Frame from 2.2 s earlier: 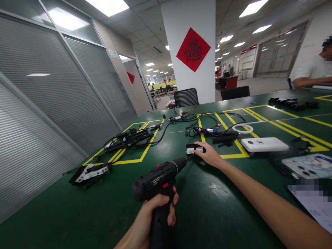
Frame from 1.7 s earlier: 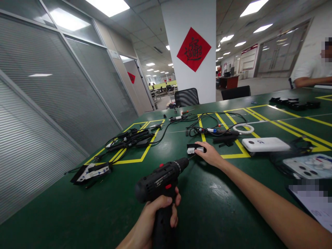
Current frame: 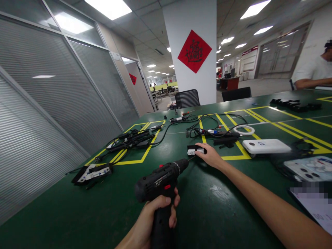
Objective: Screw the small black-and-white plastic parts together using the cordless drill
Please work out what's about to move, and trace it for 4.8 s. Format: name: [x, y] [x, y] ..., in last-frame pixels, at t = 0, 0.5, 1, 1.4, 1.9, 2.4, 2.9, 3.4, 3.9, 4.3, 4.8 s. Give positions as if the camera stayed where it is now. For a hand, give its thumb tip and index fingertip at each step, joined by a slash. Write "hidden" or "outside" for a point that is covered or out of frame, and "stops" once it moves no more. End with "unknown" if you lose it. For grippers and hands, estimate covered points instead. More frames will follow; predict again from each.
black cordless drill: [161, 186] [161, 186] [162, 185] [163, 186] [163, 186] [163, 186] [164, 186] [163, 186] [163, 186] [159, 186] [152, 186]

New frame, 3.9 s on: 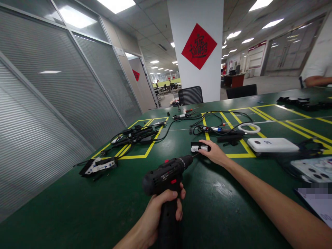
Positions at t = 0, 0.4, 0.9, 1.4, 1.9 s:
black cordless drill: [167, 181] [163, 180] [158, 180] [200, 219] [222, 228]
left hand: [177, 191]/[183, 187] [172, 191]/[180, 187] [168, 190]/[177, 185] [181, 221]/[185, 201] [198, 240]/[211, 205]
right hand: [201, 150]/[199, 142] [201, 150]/[199, 141] [201, 152]/[200, 139] [214, 138]/[208, 134] [213, 139]/[209, 136]

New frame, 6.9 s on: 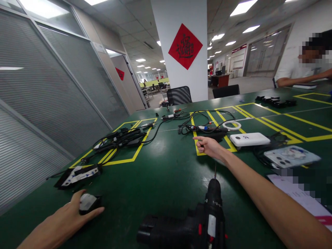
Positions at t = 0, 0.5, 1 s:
right hand: [201, 145]/[195, 138] [196, 153]/[188, 143] [196, 156]/[189, 145]

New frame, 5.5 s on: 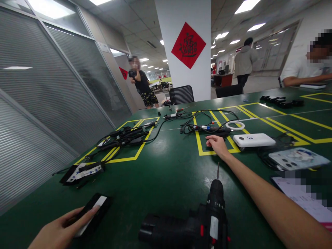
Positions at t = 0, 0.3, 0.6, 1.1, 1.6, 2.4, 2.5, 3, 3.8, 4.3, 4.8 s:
black cordless drill: [207, 224] [207, 224] [207, 224] [207, 224] [207, 224] [207, 224] [208, 223] [156, 207] [151, 179] [153, 180] [157, 181]
small black-and-white plastic assembly: hidden hidden [96, 212] [106, 205] [193, 151] [197, 149] [197, 148] [196, 148] [194, 147] stops
right hand: [210, 141]/[206, 139] [210, 141]/[206, 139] [210, 141]/[206, 139] [209, 141]/[206, 139] [195, 148]/[193, 139] [198, 152]/[195, 143] [198, 152]/[195, 143] [198, 150]/[196, 142] [196, 150]/[194, 142] stops

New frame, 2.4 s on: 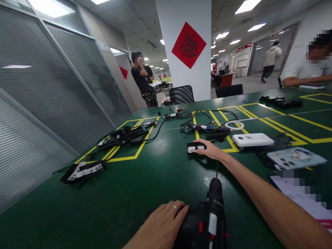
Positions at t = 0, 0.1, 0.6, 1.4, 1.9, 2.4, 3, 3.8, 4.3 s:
black cordless drill: [206, 222] [206, 219] [155, 204] [151, 177] [153, 178] [157, 179] [158, 179] [158, 178] [162, 178]
left hand: [180, 247]/[192, 204] outside/[191, 204] [159, 214]/[162, 191] [159, 191]/[168, 179] [160, 192]/[170, 181] [164, 191]/[173, 183] [165, 191]/[174, 183] [166, 191]/[174, 182] [172, 190]/[177, 184]

